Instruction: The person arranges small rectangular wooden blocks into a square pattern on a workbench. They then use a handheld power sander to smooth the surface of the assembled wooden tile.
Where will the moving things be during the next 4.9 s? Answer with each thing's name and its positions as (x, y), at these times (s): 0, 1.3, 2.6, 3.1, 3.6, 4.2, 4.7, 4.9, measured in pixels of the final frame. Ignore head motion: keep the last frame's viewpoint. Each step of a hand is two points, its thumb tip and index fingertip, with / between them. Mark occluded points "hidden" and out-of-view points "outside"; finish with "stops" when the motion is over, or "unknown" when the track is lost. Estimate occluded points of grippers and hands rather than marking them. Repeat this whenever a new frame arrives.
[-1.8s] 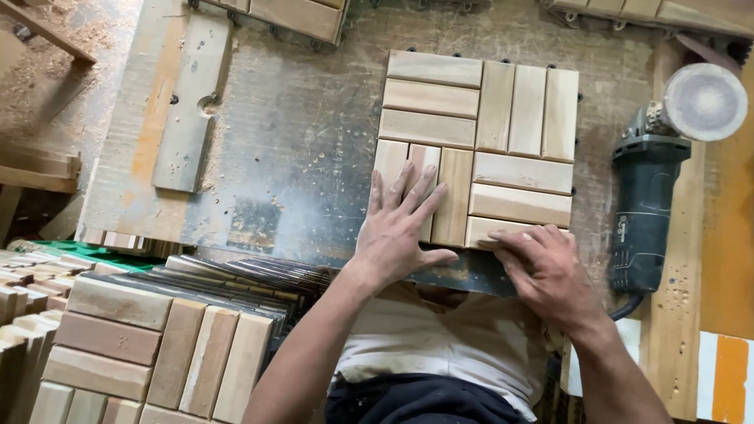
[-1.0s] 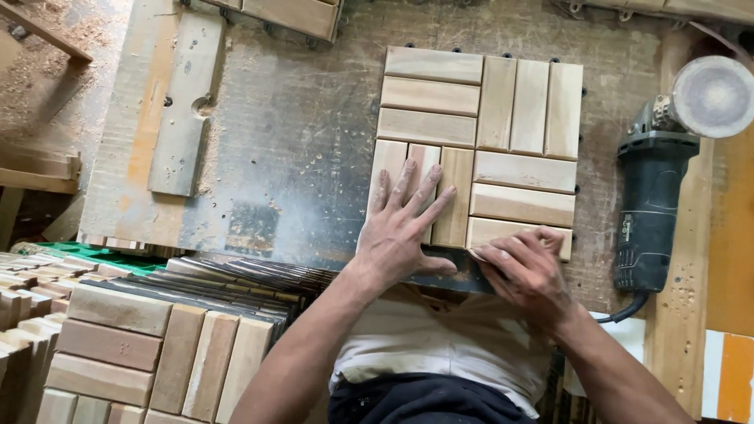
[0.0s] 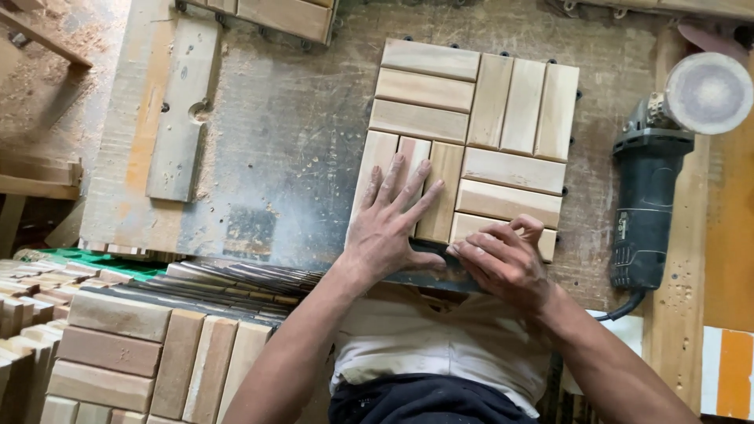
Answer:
small folded piece of sandpaper: (456, 251) (565, 244) (566, 197) (562, 208) (562, 182) (562, 153) (551, 241) (549, 278)
left hand: (444, 271)/(443, 183) (501, 257)/(496, 182) (504, 257)/(497, 184) (507, 257)/(500, 179) (504, 258)/(497, 183) stops
right hand: (457, 248)/(456, 248) (554, 254)/(564, 231) (549, 213)/(563, 191) (549, 227)/(564, 203) (558, 70)/(566, 60) (548, 168)/(556, 153) (542, 259)/(549, 239) (541, 296)/(548, 278)

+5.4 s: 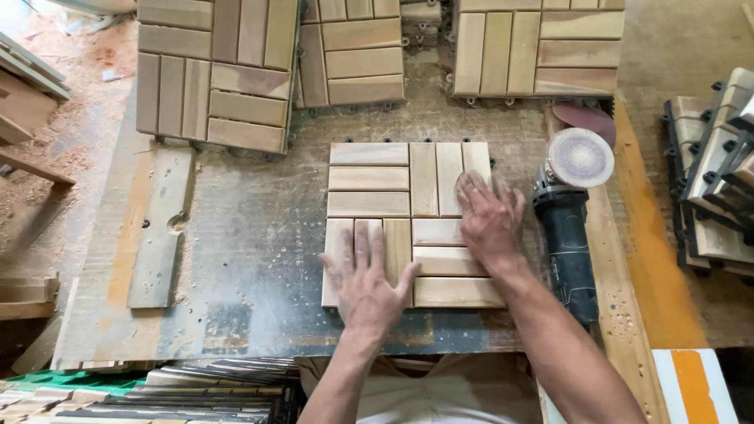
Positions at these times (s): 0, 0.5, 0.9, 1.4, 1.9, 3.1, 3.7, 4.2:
small folded piece of sandpaper: (464, 185) hidden hidden hidden (439, 267) (478, 200) (473, 197) (471, 177)
left hand: (425, 264)/(382, 225) (384, 248)/(342, 220) (374, 247)/(337, 223) (358, 245)/(336, 224) (401, 201)/(370, 165) (405, 198)/(380, 169) (405, 191)/(377, 165) (408, 190)/(379, 164)
right hand: (459, 192)/(460, 181) (377, 147)/(382, 144) (335, 157)/(337, 143) (422, 157)/(424, 150) (439, 294)/(434, 262) (471, 194)/(484, 191) (467, 185)/(476, 188) (463, 170)/(476, 176)

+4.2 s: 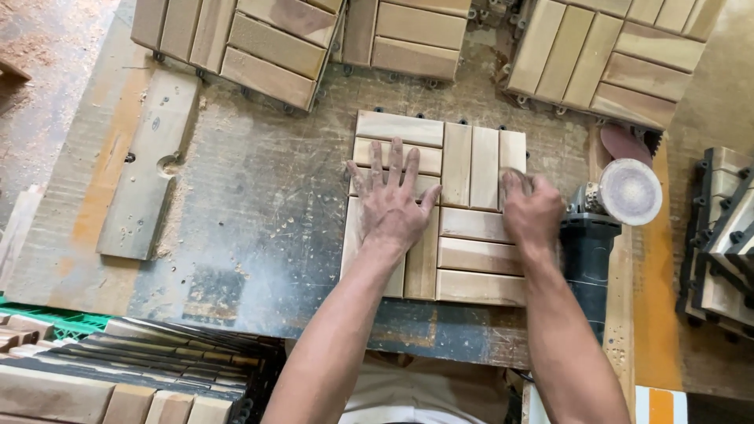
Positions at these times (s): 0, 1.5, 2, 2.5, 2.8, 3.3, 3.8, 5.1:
small folded piece of sandpaper: (509, 185) (449, 233) (511, 241) (449, 266) (461, 269) (489, 267) (448, 233) (477, 285)
left hand: (445, 186)/(419, 150) (446, 188)/(419, 152) (444, 190)/(420, 155) (443, 187)/(419, 153) (442, 188)/(419, 155) (444, 189)/(421, 155) (441, 186)/(420, 155) (399, 209)/(379, 176)
right hand: (504, 176)/(513, 184) (446, 233)/(444, 231) (510, 243)/(513, 237) (450, 268)/(448, 265) (463, 271)/(462, 265) (492, 271)/(489, 265) (443, 213)/(452, 209) (487, 264)/(487, 260)

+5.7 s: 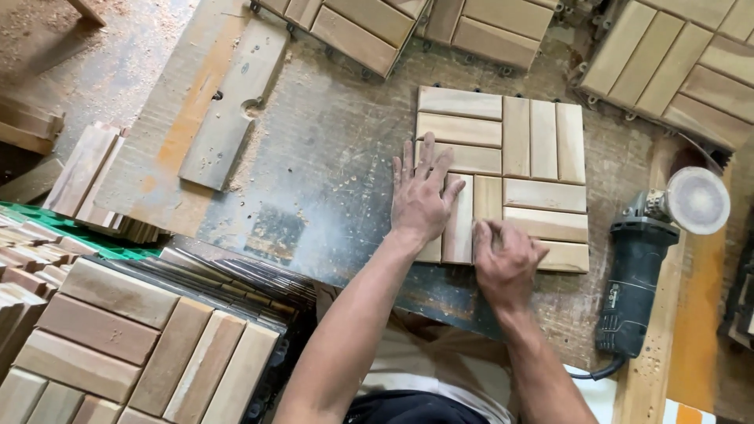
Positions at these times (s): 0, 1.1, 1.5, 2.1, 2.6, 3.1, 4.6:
pale wooden deck tile with a pink-striped slat: (502, 177) (502, 178) (508, 177) (510, 180) (514, 182) (509, 179) (502, 194)
small folded piece of sandpaper: (481, 238) (521, 286) (537, 305) (536, 297) (537, 296) (535, 298) (542, 302)
left hand: (466, 183)/(450, 152) (433, 177)/(440, 149) (492, 238)/(471, 179) (524, 175)/(505, 125) (528, 177)/(506, 127) (524, 175)/(503, 129) (474, 160)/(424, 115)
right hand: (478, 227)/(482, 228) (436, 286)/(436, 285) (553, 293)/(553, 283) (553, 284)/(550, 277) (554, 283)/(550, 277) (550, 282)/(546, 276) (569, 282)/(567, 276)

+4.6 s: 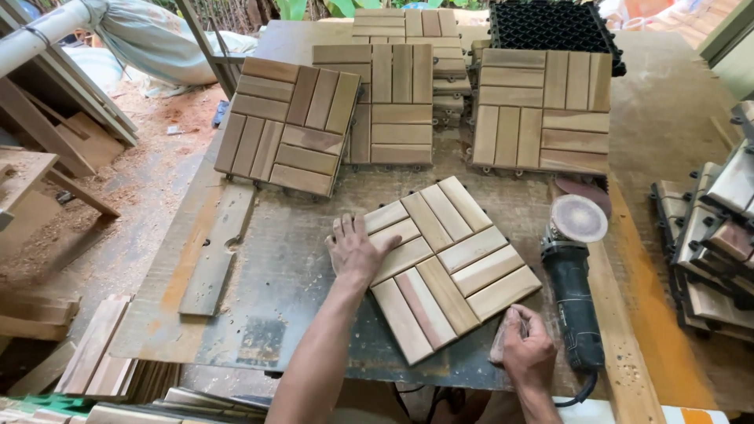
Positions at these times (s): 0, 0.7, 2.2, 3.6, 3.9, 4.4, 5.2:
pale wooden deck tile with a pink-striped slat: (435, 256) (425, 266) (491, 210) outside outside outside hidden
small folded piece of sandpaper: (501, 339) hidden hidden hidden hidden (547, 266) (547, 266)
left hand: (402, 236)/(358, 214) (385, 348)/(337, 303) (396, 302)/(373, 255) outside outside (575, 322)/(571, 297) outside
right hand: (513, 313)/(514, 309) (517, 270)/(541, 239) (589, 298)/(589, 250) outside outside outside outside

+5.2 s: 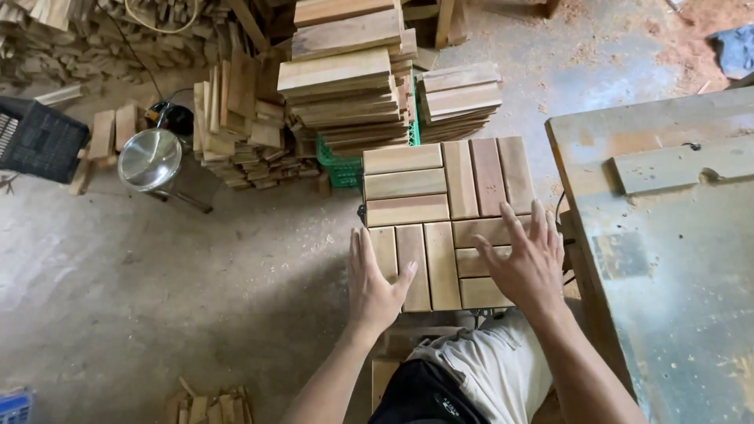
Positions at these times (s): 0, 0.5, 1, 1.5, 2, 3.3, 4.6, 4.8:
bunch of wooden deck tiles with a reddish slat on top: (451, 221) (438, 227) (435, 234) (431, 238) (431, 235) (655, 237) (692, 194) (692, 194)
left hand: (413, 266)/(364, 229) (410, 256)/(351, 234) (404, 260)/(348, 241) (397, 254)/(351, 238) (391, 253)/(347, 238) (633, 196)/(619, 161) (589, 236)/(587, 189) (487, 236)/(475, 201)
right hand: (477, 241)/(502, 206) (468, 244)/(525, 227) (473, 254)/(518, 233) (478, 264)/(502, 257) (475, 257)/(505, 236) (699, 303)/(696, 299) (628, 264)/(671, 246) (526, 245)/(557, 217)

